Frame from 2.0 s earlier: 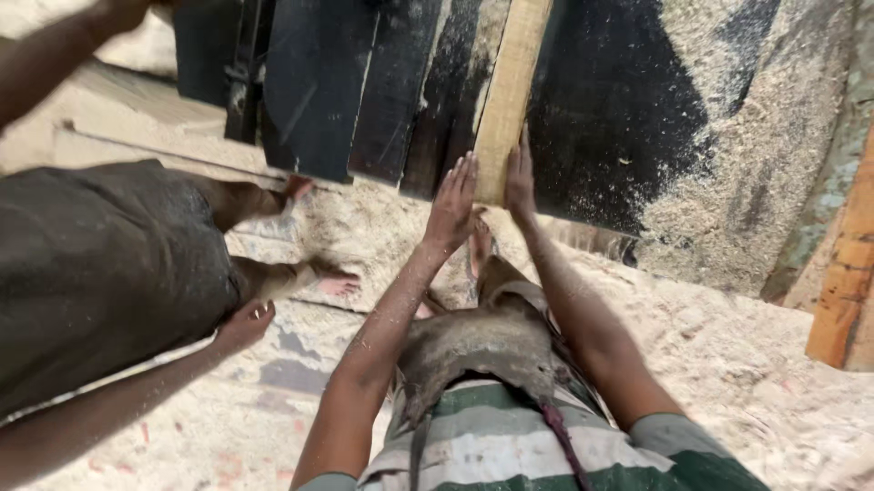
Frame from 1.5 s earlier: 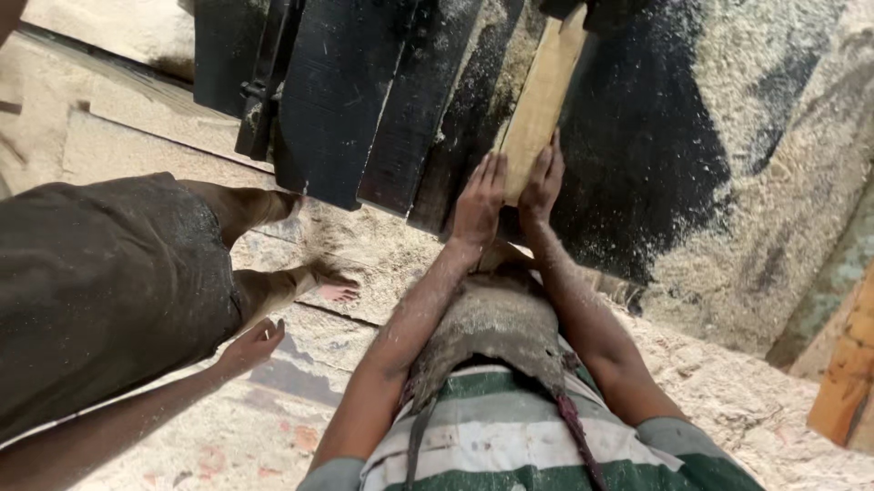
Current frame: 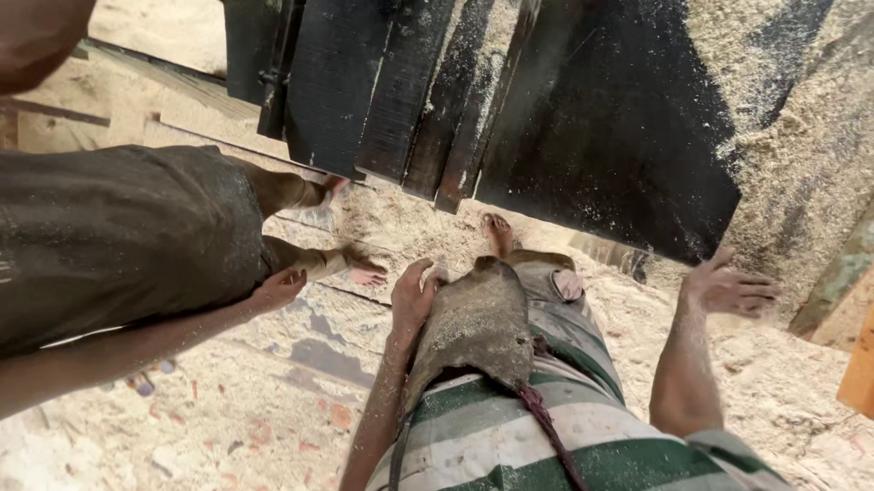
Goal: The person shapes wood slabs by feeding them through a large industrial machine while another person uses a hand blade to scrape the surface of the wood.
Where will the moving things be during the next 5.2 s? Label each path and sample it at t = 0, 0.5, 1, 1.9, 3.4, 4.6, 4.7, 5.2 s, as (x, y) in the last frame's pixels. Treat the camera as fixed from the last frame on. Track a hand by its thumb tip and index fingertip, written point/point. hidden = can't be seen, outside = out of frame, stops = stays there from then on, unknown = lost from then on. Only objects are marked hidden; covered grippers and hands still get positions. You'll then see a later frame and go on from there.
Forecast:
pale yellow wooden plank: (547, 30) (547, 30) (547, 30) (505, 193) (496, 180) (520, 90) (522, 89) (518, 75)
left hand: (435, 273)/(429, 262) (432, 280)/(426, 273) (463, 282)/(460, 272) (463, 316)/(457, 314) (456, 294)/(455, 292) (497, 181)/(486, 128) (493, 213)/(488, 164) (478, 174)/(486, 133)
right hand: (734, 243)/(778, 284) (645, 190)/(675, 186) (619, 110)/(660, 93) (456, 264)/(508, 231) (454, 241)/(502, 208) (511, 103)/(532, 81) (519, 131)/(529, 111) (524, 133)/(525, 118)

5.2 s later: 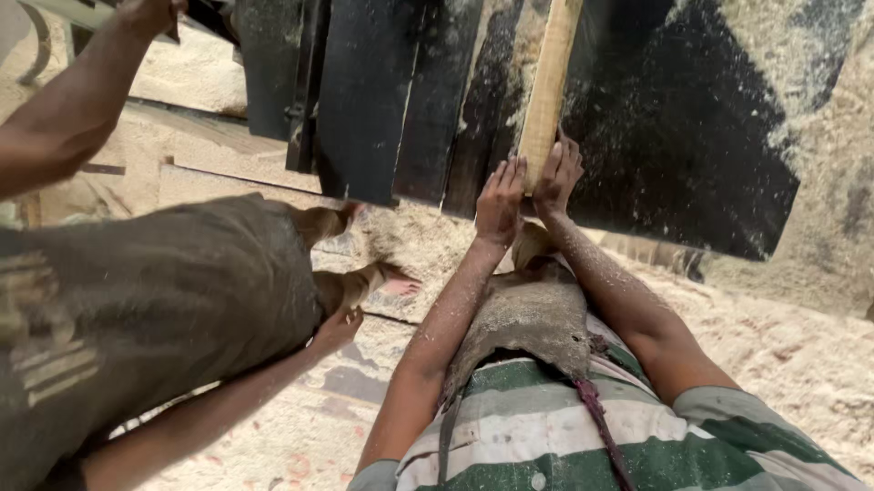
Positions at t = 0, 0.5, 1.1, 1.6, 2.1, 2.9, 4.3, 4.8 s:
pale yellow wooden plank: (549, 89) (540, 64) hidden hidden (588, 176) (566, 235) (575, 111) (582, 91)
left hand: (512, 196)/(520, 155) (513, 90)/(493, 82) (457, 293)/(433, 279) (431, 354)/(427, 348) (458, 338)/(458, 330) (531, 362)/(520, 351) (558, 219)/(547, 173) (550, 185)/(553, 162)
right hand: (559, 152)/(558, 134) (595, 95)/(583, 86) (632, 226)/(658, 209) (669, 228)/(670, 219) (635, 209)/(652, 197) (540, 277)/(571, 244) (560, 146)/(588, 123) (559, 164)/(578, 144)

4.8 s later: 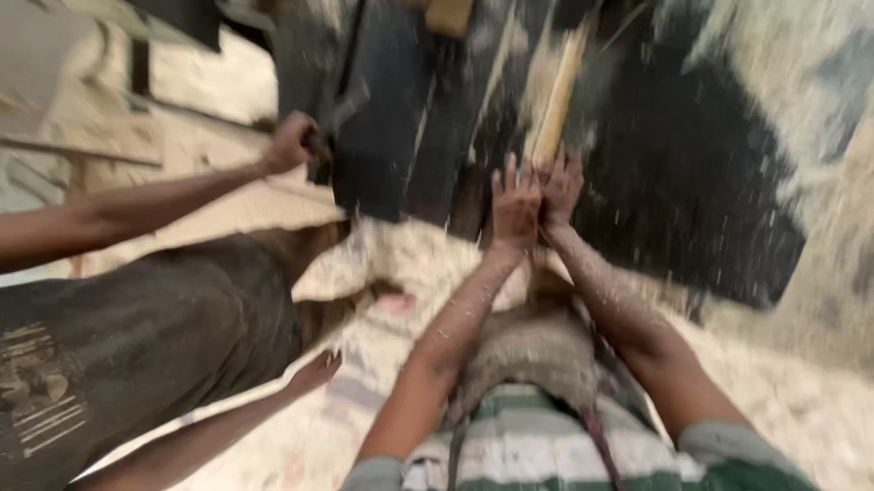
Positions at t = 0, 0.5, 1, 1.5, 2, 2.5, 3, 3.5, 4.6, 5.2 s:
pale yellow wooden plank: (557, 98) (545, 80) hidden hidden hidden hidden hidden hidden hidden hidden
orange-brown wood slab: hidden outside outside outside (856, 310) (667, 250) (624, 223) (616, 207) (623, 102) (643, 76)
left hand: (526, 191)/(529, 168) (484, 175)/(490, 146) (437, 344)/(422, 324) (459, 370)/(443, 360) (696, 340)/(679, 321) (564, 345)/(545, 321) (569, 373)/(565, 343) (567, 350)/(546, 309) (604, 169)/(579, 130) (605, 176)/(589, 144)
right hand: (539, 169)/(558, 149) (616, 254)/(638, 227) (612, 303)/(628, 277) outside (756, 392)/(749, 375) (617, 326)/(641, 304) (562, 323)/(598, 296) (557, 300)/(616, 263) (594, 119)/(648, 84) (639, 158)/(650, 135)

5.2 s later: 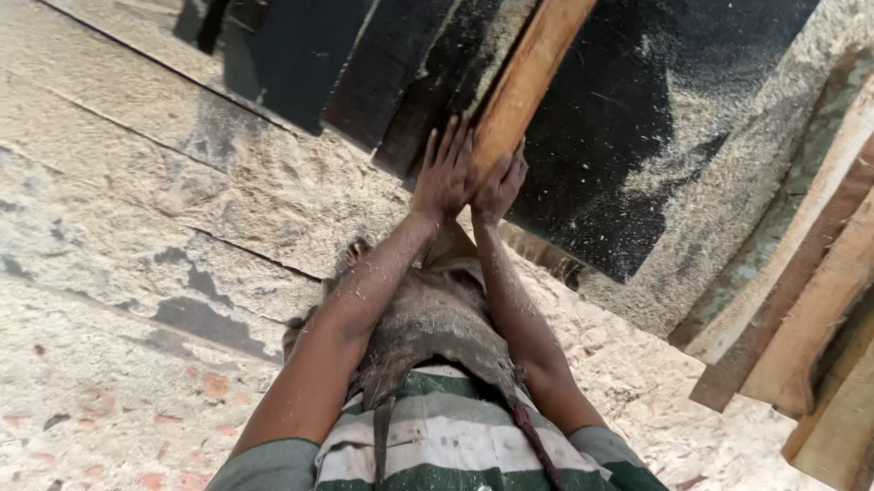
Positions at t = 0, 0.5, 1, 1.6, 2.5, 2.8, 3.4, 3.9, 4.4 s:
orange-brown wood slab: (530, 79) (560, 52) (569, 40) outside (518, 240) (447, 267) (476, 195) (487, 143) (487, 171)
left hand: (474, 167)/(468, 130) (540, 77)/(527, 36) (398, 208)/(383, 166) (312, 320)/(301, 317) (423, 349)/(424, 330) (367, 386)/(372, 364) (418, 332)/(397, 268) (461, 237)/(444, 172) (406, 256)/(426, 237)
right hand: (507, 160)/(521, 141) (565, 75)/(581, 62) (621, 3)/outside (570, 192)/(612, 180) (476, 273)/(529, 254) (380, 347)/(445, 311) (408, 249)/(469, 229) (461, 142)/(514, 129) (463, 230)/(475, 213)

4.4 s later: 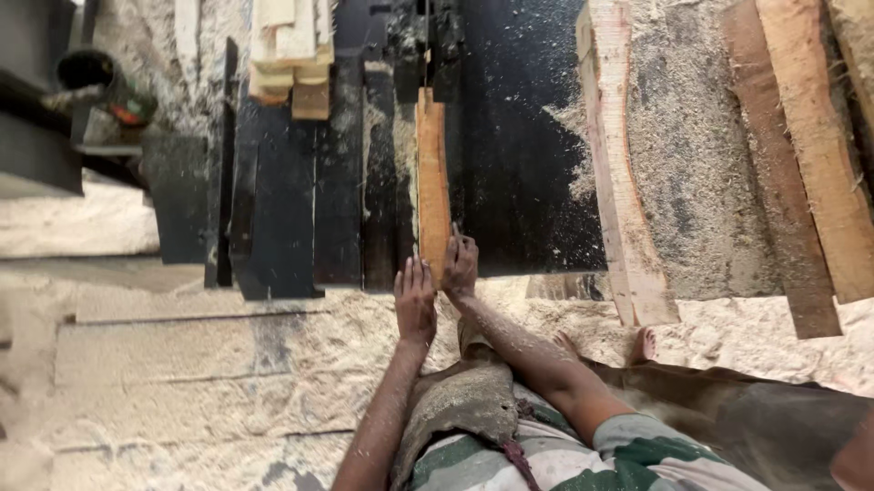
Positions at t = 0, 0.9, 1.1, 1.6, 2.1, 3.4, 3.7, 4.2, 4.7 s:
orange-brown wood slab: (433, 184) (384, 146) (384, 146) (384, 146) (462, 244) (370, 164) (386, 177) (391, 185) (359, 123)
left hand: (422, 285)/(426, 261) (368, 227)/(355, 210) (349, 306)/(336, 291) (366, 477)/(371, 463) (410, 379)/(407, 368) (406, 236)/(369, 199) (413, 294)/(391, 250) (395, 290)/(395, 264) (384, 188)/(368, 165)
right hand: (453, 240)/(456, 224) (491, 247)/(487, 228) (482, 241)/(487, 224) (484, 221)/(488, 214) (448, 267)/(475, 235) (381, 188)/(410, 161) (406, 226)/(420, 199) (412, 253)/(424, 228) (422, 151)/(413, 149)

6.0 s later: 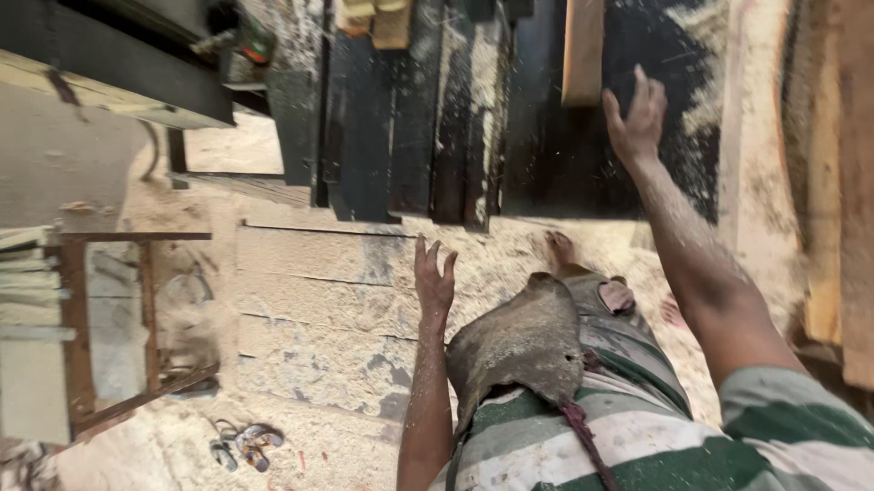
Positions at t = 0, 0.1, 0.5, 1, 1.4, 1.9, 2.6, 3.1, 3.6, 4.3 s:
orange-brown wood slab: (583, 52) (583, 52) (563, 230) (491, 227) (483, 147) (468, 104) (466, 35) (461, 30) hidden hidden
pale curved wood slab with bark edge: (754, 150) (754, 150) (754, 150) (754, 150) (754, 150) (754, 150) (754, 150) (754, 150) (754, 150) (569, 210)
left hand: (456, 254)/(439, 242) (462, 266)/(446, 255) (530, 305)/(522, 289) (544, 355)/(543, 350) (518, 278)/(516, 287) (524, 231)/(482, 223) (504, 160)/(471, 135) (503, 88)/(440, 62) (517, 225)/(503, 206) (539, 356)/(534, 341)
right hand: (606, 97)/(640, 70) (595, 106)/(650, 69) (539, 265)/(580, 219) (510, 290)/(534, 251) (495, 213)/(524, 192) (491, 159)/(518, 144) (476, 108)/(501, 98) (681, 170)/(730, 137) (724, 151)/(814, 113) (549, 288)/(580, 254)

